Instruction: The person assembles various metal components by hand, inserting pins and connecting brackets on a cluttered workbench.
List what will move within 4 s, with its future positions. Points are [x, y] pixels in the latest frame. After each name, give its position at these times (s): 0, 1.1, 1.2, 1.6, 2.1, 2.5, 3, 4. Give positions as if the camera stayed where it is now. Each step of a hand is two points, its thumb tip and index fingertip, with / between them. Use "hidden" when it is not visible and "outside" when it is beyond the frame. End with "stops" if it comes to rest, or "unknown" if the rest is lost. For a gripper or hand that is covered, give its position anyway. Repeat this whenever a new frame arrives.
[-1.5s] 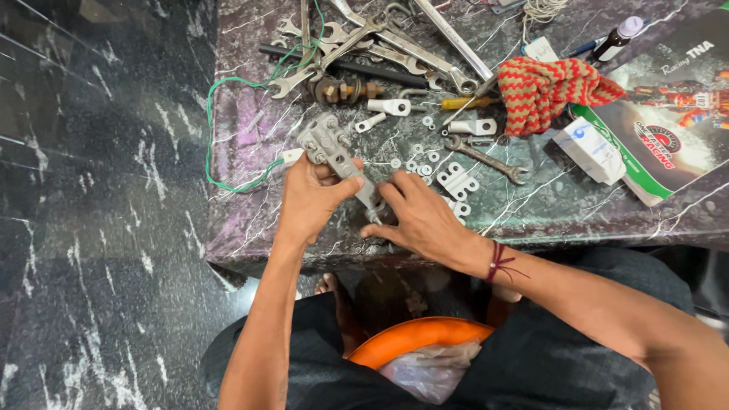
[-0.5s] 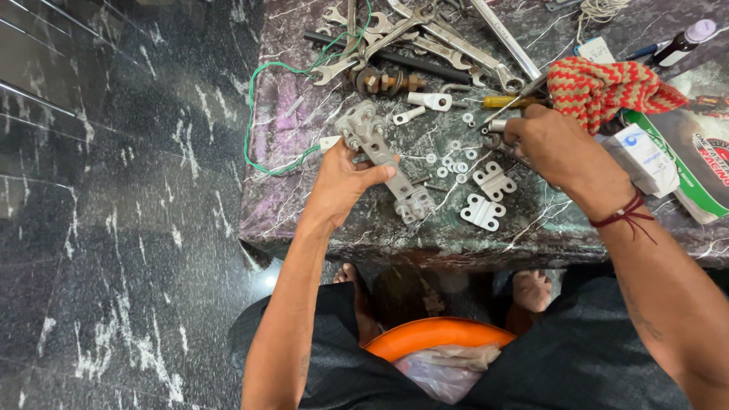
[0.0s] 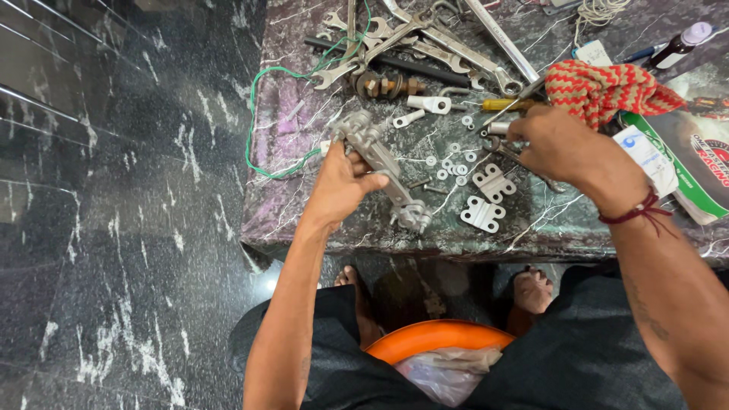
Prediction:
left hand: [384, 180]/[367, 137] [383, 182]/[369, 129] [387, 182]/[380, 135] [387, 185]/[378, 127] [390, 186]/[383, 129] [391, 184]/[379, 127] [390, 176]/[368, 127] [386, 163]/[369, 141]
right hand: [529, 149]/[509, 135] [520, 148]/[499, 135] [501, 150]/[485, 135] [421, 158]/[419, 149] [417, 162]/[412, 153] [412, 174]/[403, 161] [407, 181]/[418, 155] [458, 161]/[452, 153]

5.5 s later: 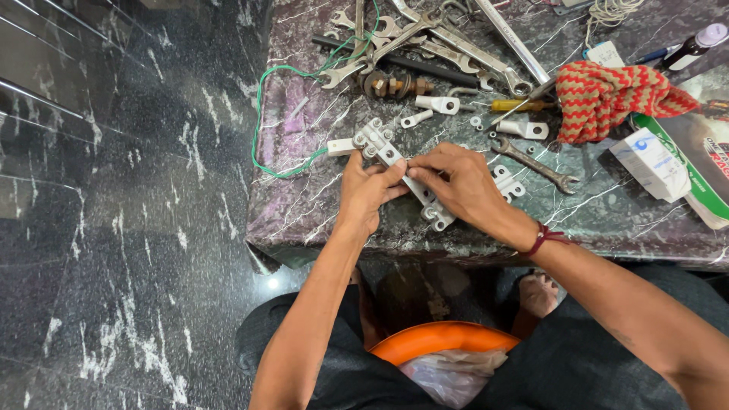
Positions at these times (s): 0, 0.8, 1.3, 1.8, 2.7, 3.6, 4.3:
grey metal clamp bracket assembly: [403, 173] [404, 175] [377, 171] [405, 180] [384, 175] [405, 178] [412, 179]
left hand: [401, 163]/[387, 145] [399, 167]/[375, 143] [374, 162]/[357, 140] [403, 170]/[385, 144] [381, 165]/[364, 138] [403, 170]/[379, 139] [408, 171]/[384, 142]
right hand: [414, 173]/[412, 163] [454, 182]/[450, 175] [472, 141]/[464, 133] [452, 158]/[442, 151] [462, 161]/[457, 154] [489, 144]/[491, 137] [423, 179]/[420, 165]

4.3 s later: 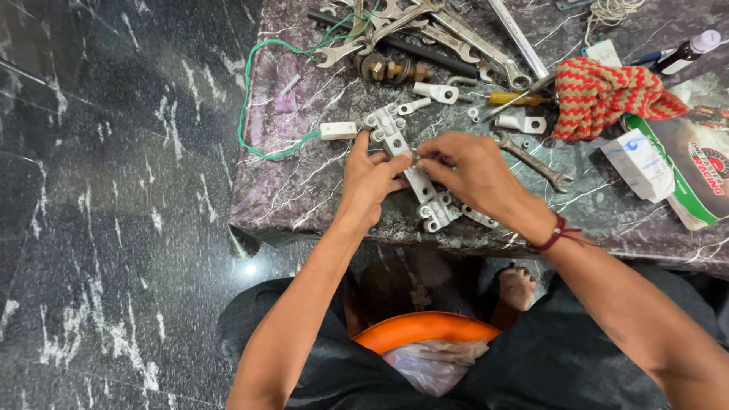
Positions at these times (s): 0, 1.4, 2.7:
right hand: [425, 166]/[422, 152] [410, 186]/[419, 167] [423, 179]/[420, 163]

